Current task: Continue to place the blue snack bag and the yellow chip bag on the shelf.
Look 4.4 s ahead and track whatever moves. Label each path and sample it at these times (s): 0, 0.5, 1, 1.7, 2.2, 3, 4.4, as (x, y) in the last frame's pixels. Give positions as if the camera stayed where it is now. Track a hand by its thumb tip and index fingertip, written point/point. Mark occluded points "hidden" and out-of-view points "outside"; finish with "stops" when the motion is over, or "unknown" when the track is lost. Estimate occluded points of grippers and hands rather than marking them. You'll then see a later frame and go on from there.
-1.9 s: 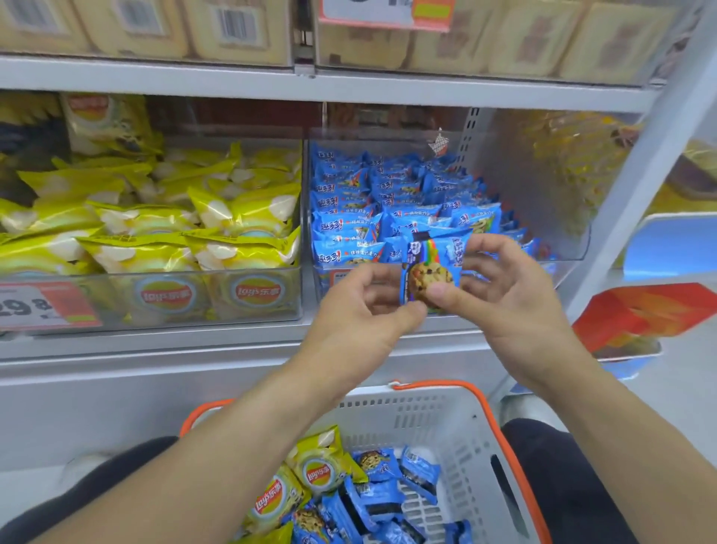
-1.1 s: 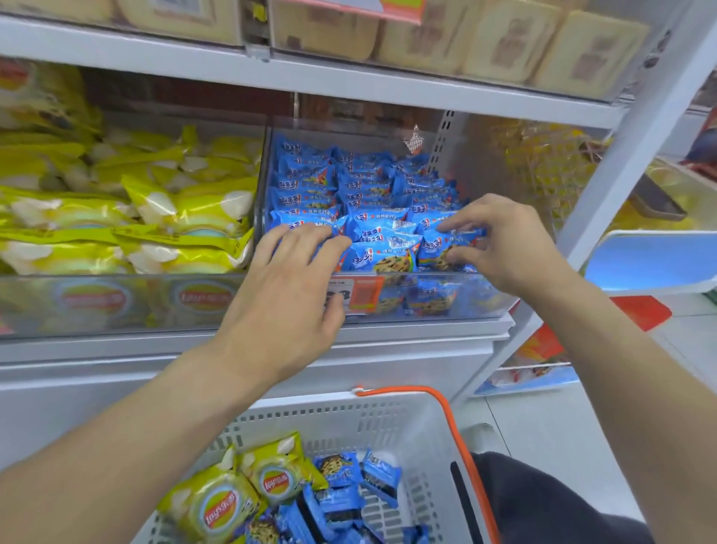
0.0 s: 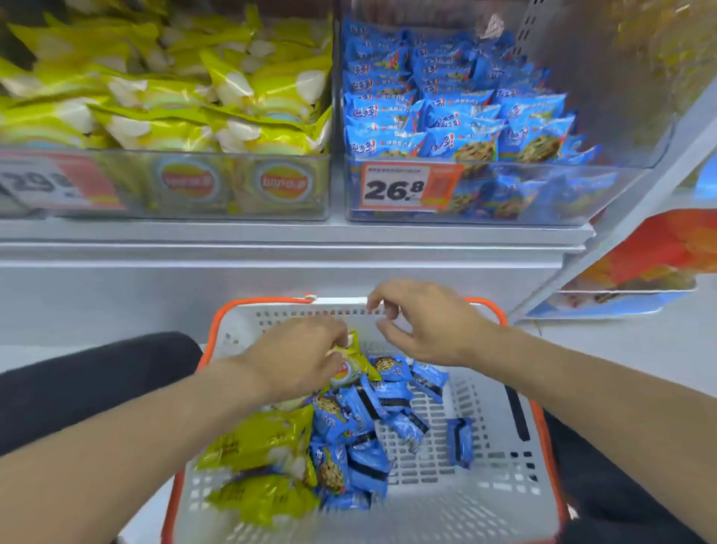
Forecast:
blue cookie snack bag: hidden (327, 420) (335, 386) (353, 296) (437, 181) (546, 138) (549, 147)
left hand: (341, 348)/(344, 340) (296, 432)/(298, 419) (303, 420)/(300, 395) (353, 294)/(359, 283) (442, 189)/(433, 155) (447, 185)/(471, 131) (332, 424)/(328, 393)
right hand: (379, 316)/(371, 304) (322, 448)/(331, 406) (337, 393)/(347, 405) (398, 301)/(385, 286) (453, 195)/(451, 161) (549, 130)/(560, 129) (390, 366)/(397, 361)

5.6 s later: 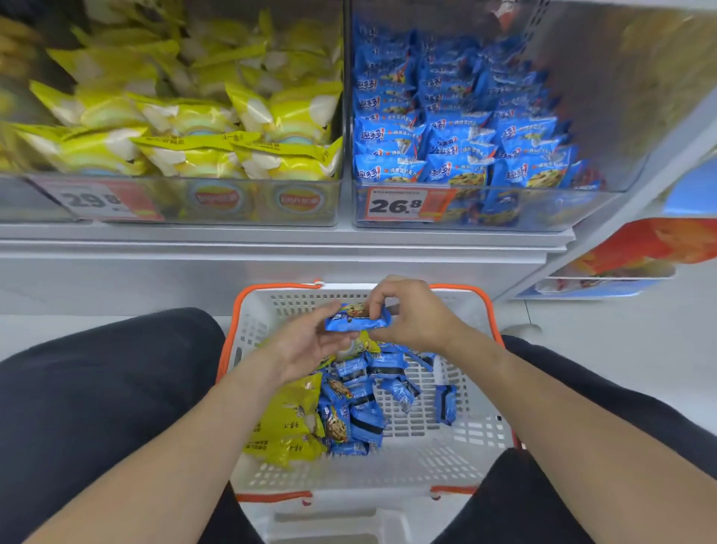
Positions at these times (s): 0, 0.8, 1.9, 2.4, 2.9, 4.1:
blue cookie snack bag: (358, 320) (420, 285) (572, 43) (551, 54) (543, 63) hidden
left hand: (340, 303)/(349, 311) (417, 271)/(408, 254) (557, 49)/(526, 44) (556, 42)/(541, 20) (531, 59)/(534, 27) (362, 398)/(354, 369)
right hand: (370, 337)/(375, 319) (413, 293)/(423, 263) (563, 184)/(640, 74) (574, 193)/(628, 103) (575, 191)/(620, 116) (396, 387)/(394, 353)

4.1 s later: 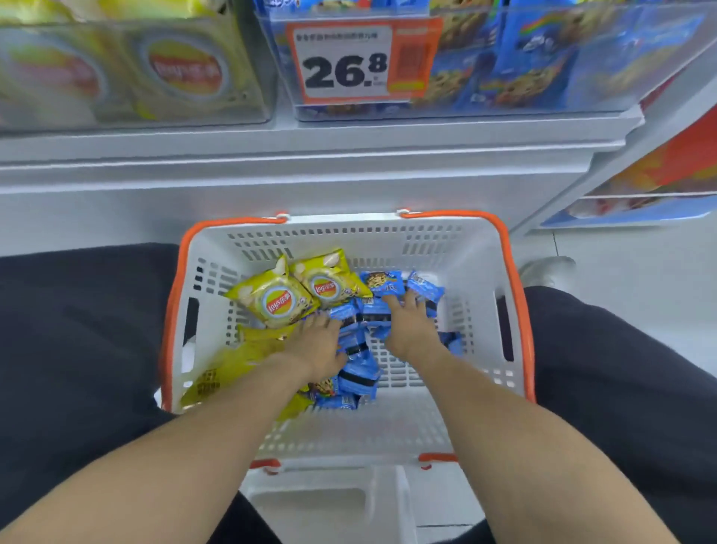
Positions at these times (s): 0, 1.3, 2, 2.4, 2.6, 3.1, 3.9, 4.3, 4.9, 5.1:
blue cookie snack bag: (376, 313) (442, 181) (521, 6) outside outside outside outside stops
left hand: (347, 350)/(339, 317) (416, 196)/(407, 182) (521, 30)/outside outside outside outside outside (345, 286)/(345, 277) (282, 359)/(290, 335) (293, 350)/(288, 333)
right hand: (390, 336)/(388, 298) (471, 214)/(466, 135) (560, 52)/outside outside outside outside (626, 7)/outside (379, 271)/(372, 254) (319, 380)/(334, 343) (327, 373)/(333, 348)

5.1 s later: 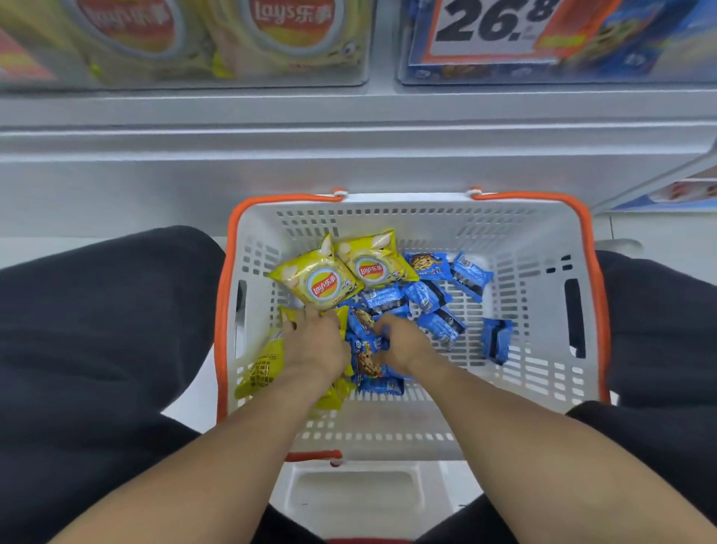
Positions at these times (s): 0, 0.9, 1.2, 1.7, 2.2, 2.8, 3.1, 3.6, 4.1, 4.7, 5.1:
blue cookie snack bag: (365, 322) (393, 281) (427, 245) (589, 121) hidden outside outside outside stops
blue cookie snack bag: hidden hidden hidden hidden hidden hidden hidden hidden hidden (383, 301) (356, 305)
left hand: (341, 336)/(334, 317) (387, 288)/(386, 270) (415, 271)/(421, 252) (585, 168)/(572, 136) unknown
right hand: (372, 358)/(377, 333) (408, 275)/(384, 233) (450, 271)/(443, 205) (635, 127)/(677, 33) outside outside outside outside (585, 141)/(593, 127) (363, 344)/(377, 317) (367, 307)/(379, 316)

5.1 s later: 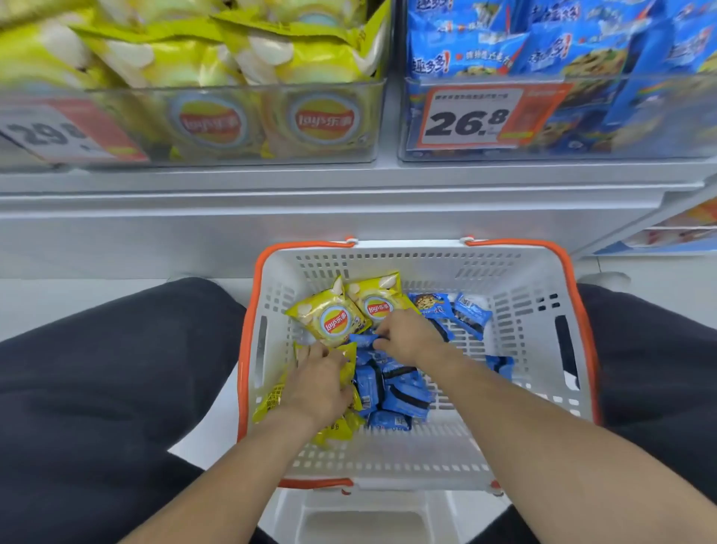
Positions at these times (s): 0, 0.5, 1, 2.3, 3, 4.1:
blue cookie snack bag: (365, 340) (379, 286) (487, 209) outside outside outside
left hand: (353, 379)/(346, 353) (361, 272)/(375, 276) (444, 220)/(451, 188) outside outside (354, 312)/(353, 305)
right hand: (375, 342)/(386, 350) (411, 295)/(391, 286) (491, 211)/(487, 176) outside outside (459, 249)/(454, 225)

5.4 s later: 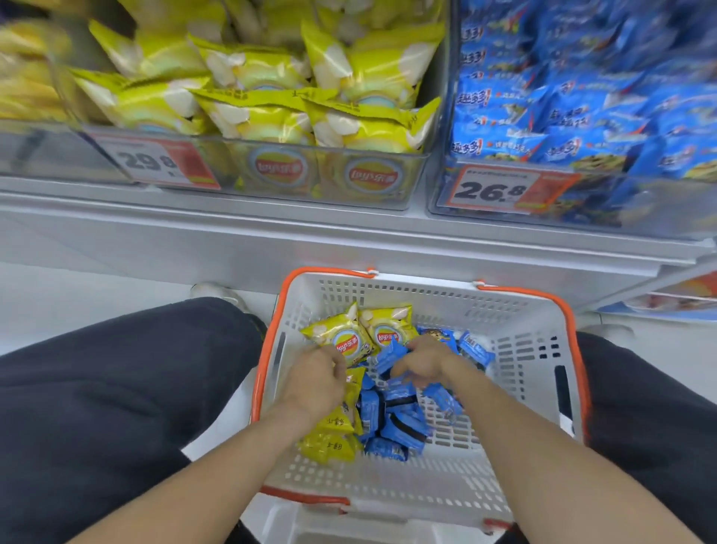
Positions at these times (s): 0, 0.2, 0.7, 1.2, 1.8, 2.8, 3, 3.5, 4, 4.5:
blue cookie snack bag: (391, 357) (414, 337) (449, 265) (518, 227) outside outside outside outside outside hidden
left hand: (339, 365)/(343, 367) (358, 321)/(358, 337) (421, 266)/(412, 240) (505, 212)/(474, 192) (640, 159)/(664, 98) outside outside outside (421, 339)/(417, 327) (359, 426)/(352, 400)
right hand: (393, 374)/(403, 363) (423, 352)/(419, 327) (486, 298)/(457, 250) (510, 258)/(524, 236) outside outside outside outside (470, 272)/(468, 260) (402, 430)/(403, 394)

